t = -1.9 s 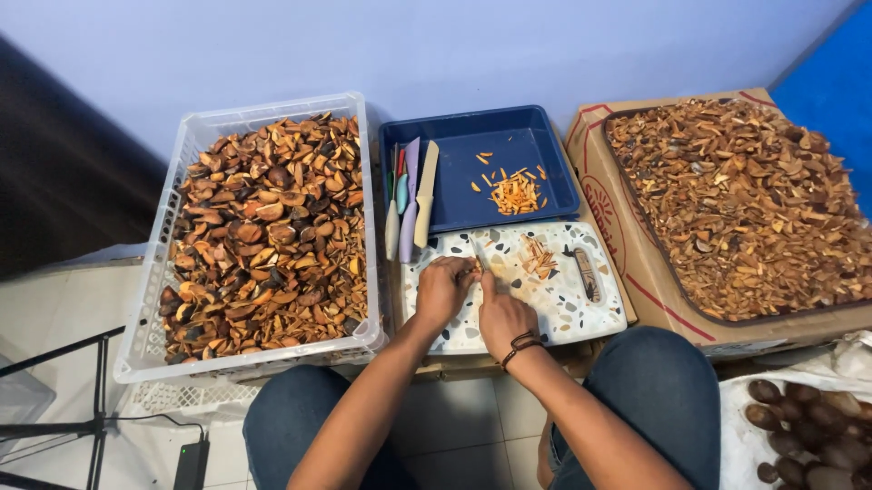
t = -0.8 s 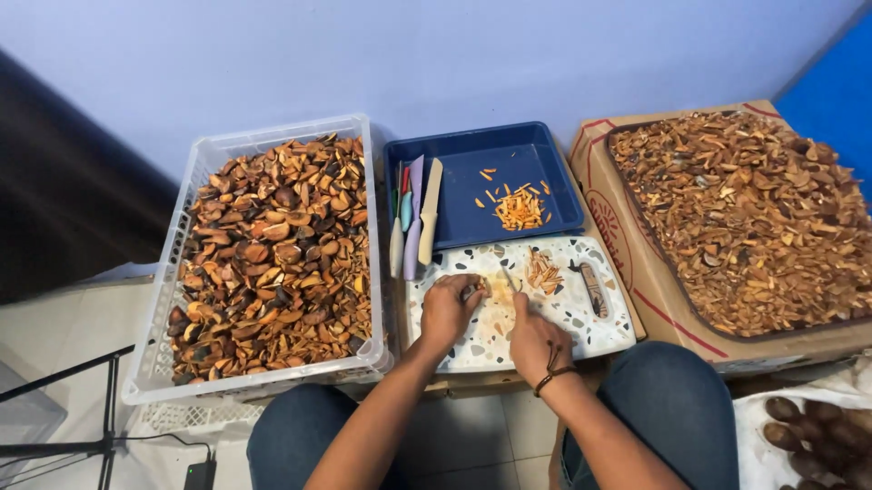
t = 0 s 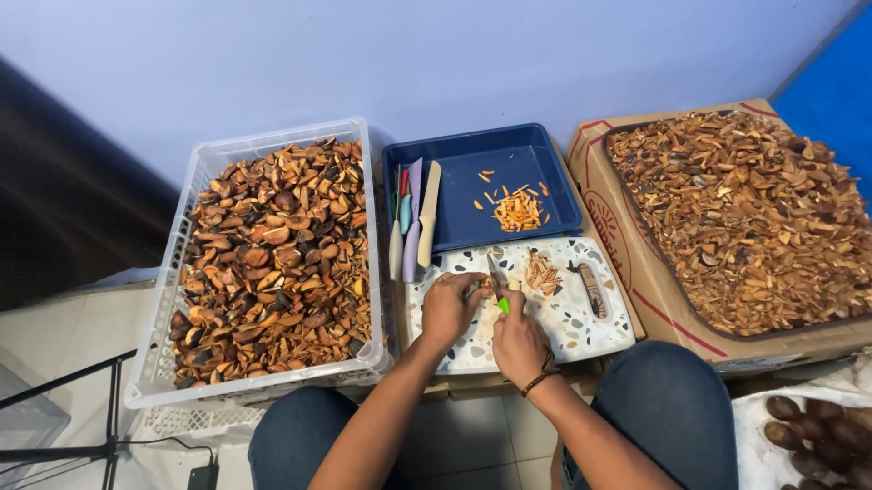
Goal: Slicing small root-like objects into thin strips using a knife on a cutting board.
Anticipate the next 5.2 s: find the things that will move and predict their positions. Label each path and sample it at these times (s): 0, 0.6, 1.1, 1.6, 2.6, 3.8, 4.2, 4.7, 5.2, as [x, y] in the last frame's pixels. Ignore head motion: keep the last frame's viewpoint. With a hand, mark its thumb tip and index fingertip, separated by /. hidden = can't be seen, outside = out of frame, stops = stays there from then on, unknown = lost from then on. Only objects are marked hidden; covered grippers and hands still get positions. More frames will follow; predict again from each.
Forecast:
green-handled knife: [499, 293] [495, 292] [492, 288] [498, 294] [519, 289] [505, 291] stops
right hand: [504, 317]/[501, 298] [500, 317]/[500, 301] [495, 317]/[497, 300] [498, 317]/[505, 299] [513, 307]/[520, 288] [508, 311]/[511, 296] stops

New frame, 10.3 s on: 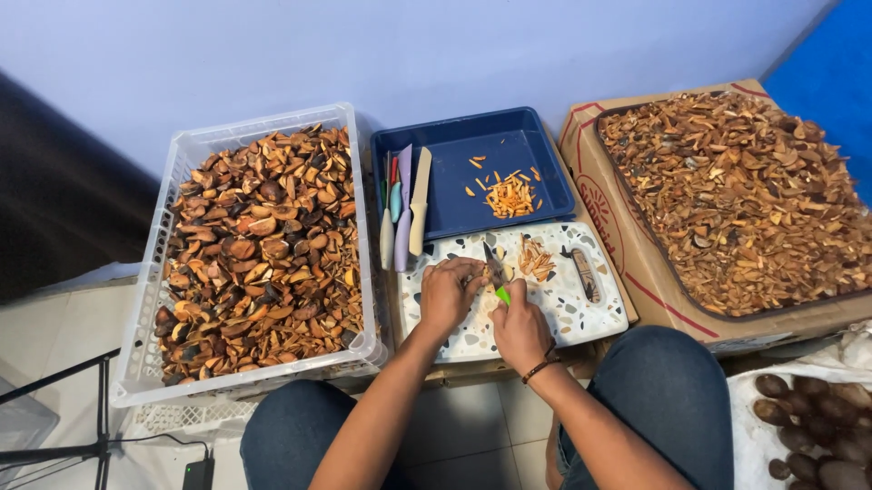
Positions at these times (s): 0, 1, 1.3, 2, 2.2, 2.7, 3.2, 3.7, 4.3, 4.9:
green-handled knife: [497, 283] [504, 275] [557, 241] [553, 237] [551, 236] [521, 259] [507, 272] [495, 283] stops
small brown root piece: [485, 274] [596, 313] hidden hidden hidden [475, 277] stops
left hand: [487, 278]/[482, 277] [471, 270]/[469, 269] [523, 298]/[525, 296] [543, 266]/[550, 249] [541, 277]/[537, 283] [481, 281]/[479, 276] [479, 289]/[481, 270] [474, 285]/[475, 263] [483, 281]/[486, 271] [472, 279]/[479, 271]
right hand: [502, 303]/[506, 293] [504, 297]/[514, 281] [556, 264]/[559, 247] [554, 263]/[551, 248] [553, 265]/[547, 248] [521, 281]/[522, 263] [510, 291]/[510, 278] [501, 303]/[503, 294] [507, 303]/[504, 277] [508, 303]/[507, 279]

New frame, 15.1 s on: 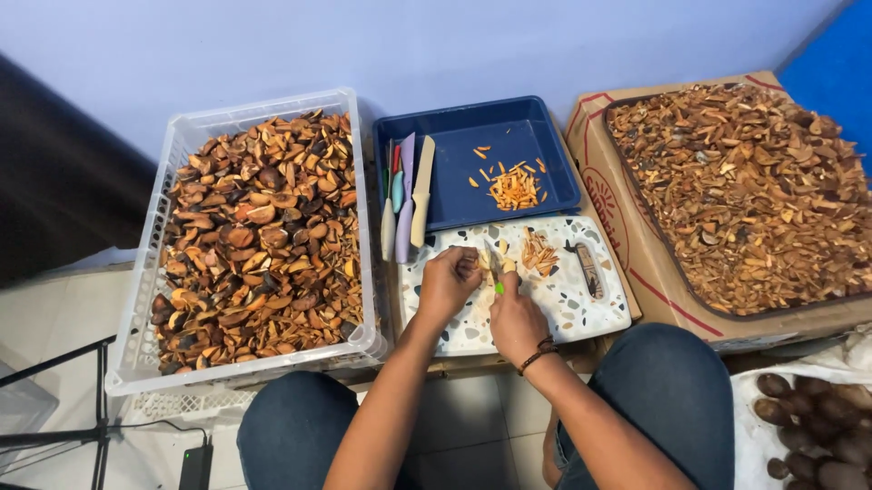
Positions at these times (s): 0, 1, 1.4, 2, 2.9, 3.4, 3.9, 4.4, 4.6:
left hand: [479, 273]/[474, 256] [489, 280]/[490, 269] [474, 276]/[475, 261] [478, 277]/[475, 252] [479, 274]/[478, 260] stops

